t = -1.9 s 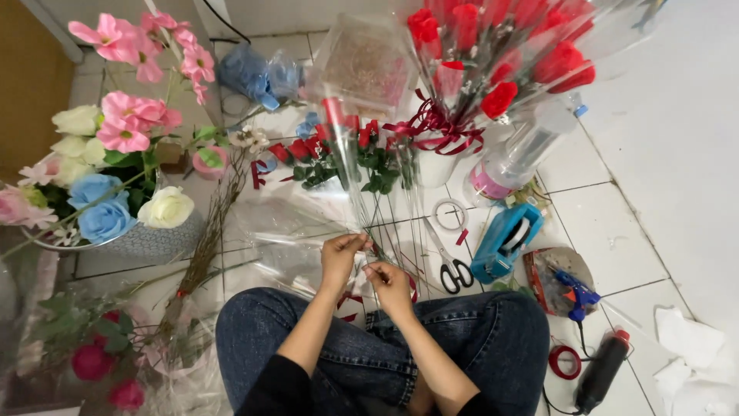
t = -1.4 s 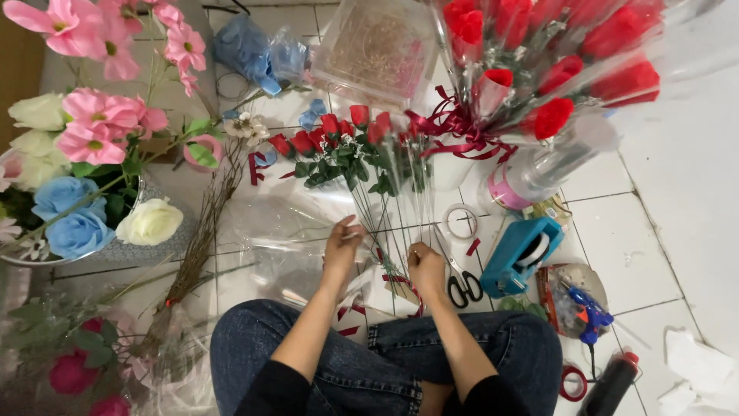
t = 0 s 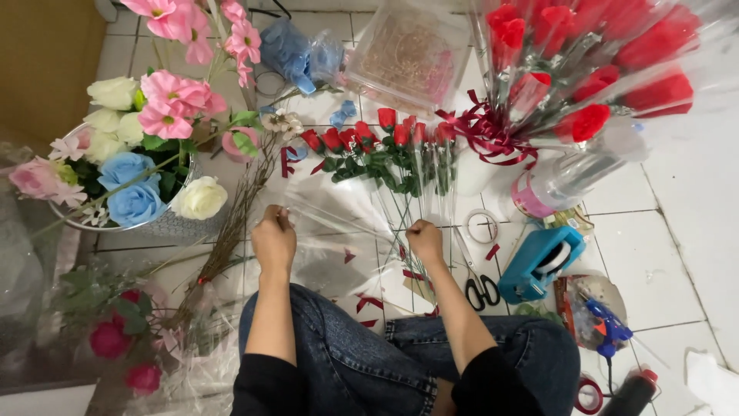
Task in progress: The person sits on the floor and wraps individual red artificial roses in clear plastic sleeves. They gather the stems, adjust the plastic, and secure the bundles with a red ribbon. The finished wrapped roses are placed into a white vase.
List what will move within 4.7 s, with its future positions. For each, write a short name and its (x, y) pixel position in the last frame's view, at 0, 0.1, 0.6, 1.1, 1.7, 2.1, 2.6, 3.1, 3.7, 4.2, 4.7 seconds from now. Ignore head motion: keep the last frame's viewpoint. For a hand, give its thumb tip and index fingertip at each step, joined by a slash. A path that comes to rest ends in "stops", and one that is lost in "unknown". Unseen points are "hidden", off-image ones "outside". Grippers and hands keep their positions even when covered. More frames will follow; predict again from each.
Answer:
large red rose with leaves: hidden hidden hidden (383, 188) (388, 199) (374, 220) (410, 189) (417, 198) (462, 211) (403, 257) (395, 261)
small red rose with leaves: hidden hidden hidden hidden hidden (347, 205) (369, 235) (383, 240) (391, 201) (397, 199) (397, 199)
left hand: (282, 214)/(284, 213) (278, 211)/(280, 209) (300, 220)/(298, 215) (298, 230)/(273, 201) (384, 201)/(377, 181) (374, 214)/(367, 201) (383, 222)/(380, 216) (401, 231)/(396, 229) (398, 174)/(369, 164) (379, 236)/(375, 217) (328, 219)/(328, 201)
right hand: (410, 232)/(409, 233) (415, 234)/(412, 237) (439, 251)/(437, 240) (447, 250)/(439, 237) (459, 302)/(447, 299) (357, 255)/(386, 208) (399, 209)/(402, 211) (422, 219)/(432, 227) (448, 237)/(464, 213) (430, 287)/(443, 274) (432, 291)/(426, 286)

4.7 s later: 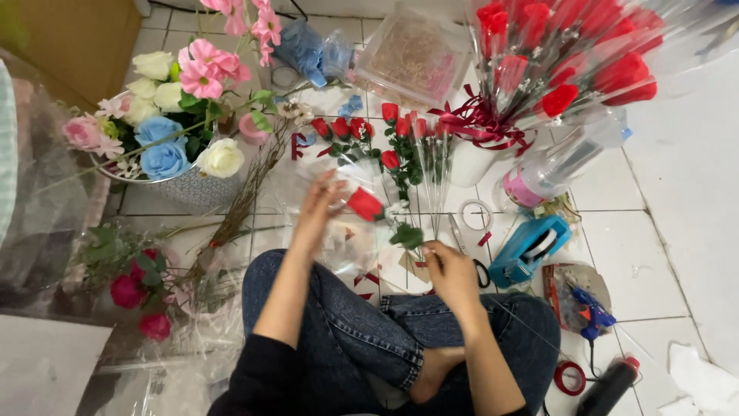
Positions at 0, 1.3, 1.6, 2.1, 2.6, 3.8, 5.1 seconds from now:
large red rose with leaves: (393, 225) (466, 218) (455, 230) (355, 251) (429, 206) (306, 308) (314, 310)
clear plastic sleeve: (335, 208) (344, 231) (324, 259) (302, 262) (408, 290) (304, 334) (316, 339)
left hand: (334, 182)/(335, 170) (327, 212)/(332, 198) (294, 290)/(311, 274) (285, 266)/(299, 250) (393, 270)/(408, 252) (226, 321)/(244, 283) (346, 363)/(337, 351)
right hand: (425, 253)/(420, 250) (499, 272)/(493, 262) (494, 268)/(490, 261) (405, 274)/(393, 270) (479, 244)/(474, 240) (354, 306)/(347, 305) (364, 310)/(352, 309)

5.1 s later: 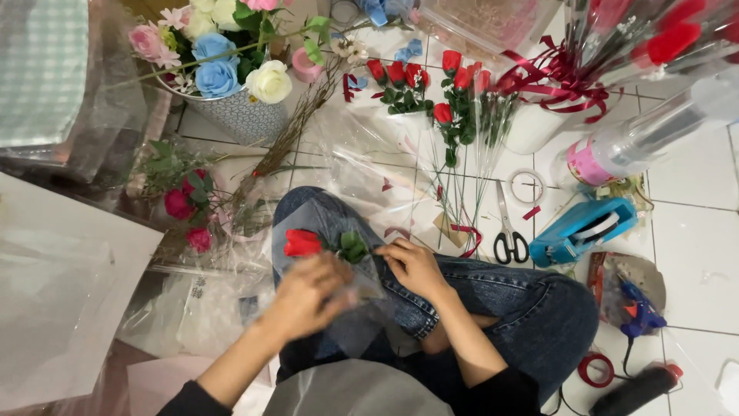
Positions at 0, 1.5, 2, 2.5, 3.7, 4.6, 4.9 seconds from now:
large red rose with leaves: (338, 247) (341, 249) (342, 250) (345, 249) (356, 254) stops
clear plastic sleeve: (335, 272) (337, 272) (338, 273) (340, 273) (340, 246) (351, 235) (350, 240)
left hand: (360, 298)/(353, 286) (327, 250)/(325, 253) (326, 249)/(326, 250) (325, 250)/(326, 251) (351, 273)/(359, 264) (349, 249)/(362, 243) (345, 248)/(359, 242)
right hand: (387, 256)/(376, 253) (354, 266)/(358, 242) (353, 268)/(358, 240) (380, 254)/(377, 256) (389, 257)/(392, 264) (413, 202)/(405, 178) (427, 243)/(420, 238)

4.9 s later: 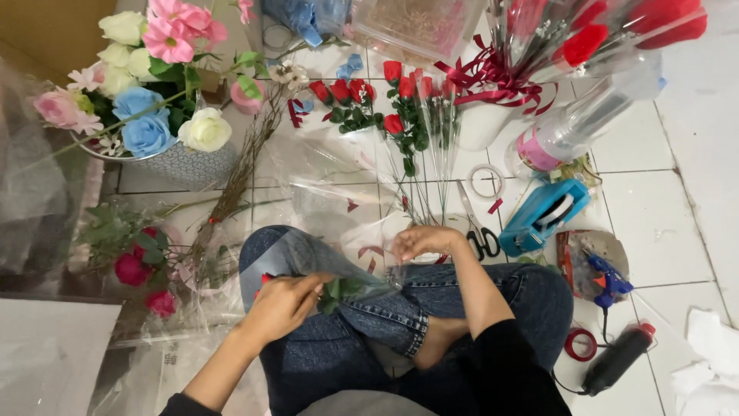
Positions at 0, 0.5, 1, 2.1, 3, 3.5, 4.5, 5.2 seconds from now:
large red rose with leaves: (327, 291) (330, 292) (325, 290) (336, 276) (447, 187) (496, 179) (503, 185) (502, 191)
clear plastic sleeve: (323, 275) (326, 274) (320, 273) (330, 255) (446, 176) (505, 158) (509, 172) (506, 180)
left hand: (318, 288)/(332, 278) (317, 289)/(327, 283) (318, 282)/(328, 281) (307, 282)/(320, 279) (478, 166)/(471, 154) (517, 143)/(519, 145) (542, 134)/(547, 145) (562, 153)/(547, 156)
right hand: (402, 261)/(394, 256) (413, 266)/(409, 265) (370, 225)/(362, 199) (359, 239)/(356, 234) (421, 212)/(441, 196) (464, 201)/(472, 194) (461, 206)/(472, 195) (460, 204)/(472, 200)

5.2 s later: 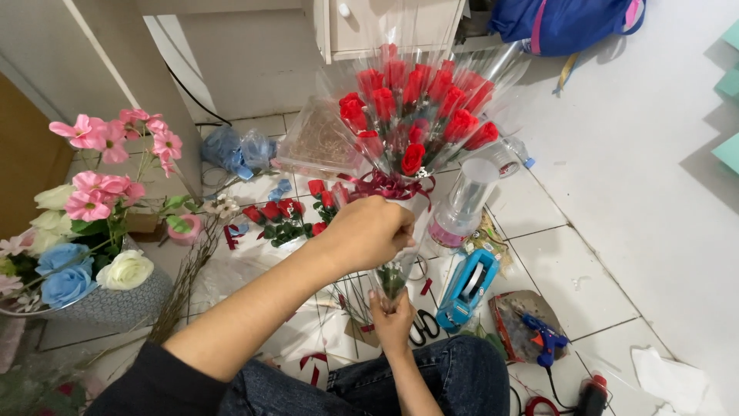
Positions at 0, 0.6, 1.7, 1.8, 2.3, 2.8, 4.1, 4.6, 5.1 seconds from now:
large red rose with leaves: (390, 276) (390, 277) (296, 268) (293, 270) (299, 266) (306, 250) (369, 255) (361, 243) (360, 254)
clear plastic sleeve: (391, 266) (392, 266) (283, 252) (280, 255) (285, 249) (300, 235) (371, 239) (362, 226) (360, 235)
left hand: (405, 238)/(395, 243) (387, 241)/(458, 177) (329, 296)/(319, 276) (325, 296)/(319, 279) (331, 294)/(326, 279) (340, 287)/(304, 264) (395, 299)/(385, 300) (383, 311)/(371, 319) (388, 315)/(386, 308)
right hand: (372, 294)/(382, 288) (375, 297)/(379, 293) (330, 326)/(337, 301) (338, 319)/(347, 297) (343, 312)/(342, 312) (338, 309)/(335, 303) (341, 206)/(352, 203) (395, 203)/(430, 170) (344, 304)/(348, 297)

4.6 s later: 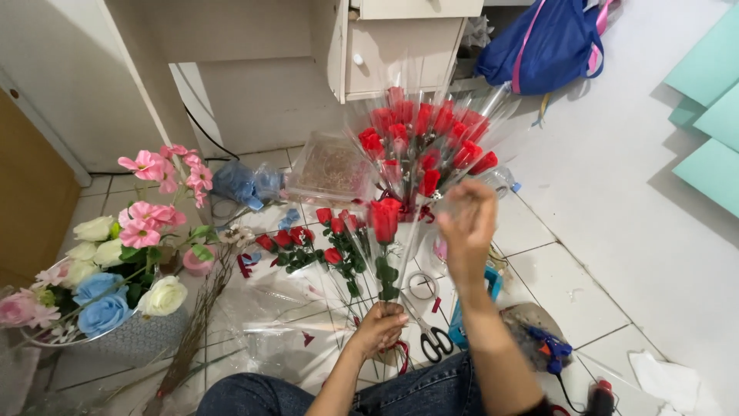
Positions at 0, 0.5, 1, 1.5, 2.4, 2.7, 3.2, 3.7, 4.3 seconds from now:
large red rose with leaves: (386, 257) (386, 266) (399, 261) (389, 255) (389, 252) (391, 253) (386, 253) (386, 254) (370, 253)
clear plastic sleeve: (386, 240) (386, 249) (401, 243) (391, 240) (391, 238) (394, 239) (386, 238) (388, 237) (369, 235)
left hand: (410, 318)/(399, 326) (413, 323)/(410, 317) (415, 323)/(402, 326) (405, 326)/(382, 292) (378, 332)/(378, 322) (377, 327)/(372, 332) (380, 329)/(384, 320) (379, 327)/(388, 320) (372, 325)/(384, 322)
right hand: (438, 210)/(463, 182) (379, 310)/(381, 305) (382, 296)/(386, 283) (376, 289)/(380, 274) (374, 288)/(378, 273) (374, 287)/(379, 272) (372, 286)/(376, 270) (383, 262)/(399, 230) (375, 298)/(382, 277)

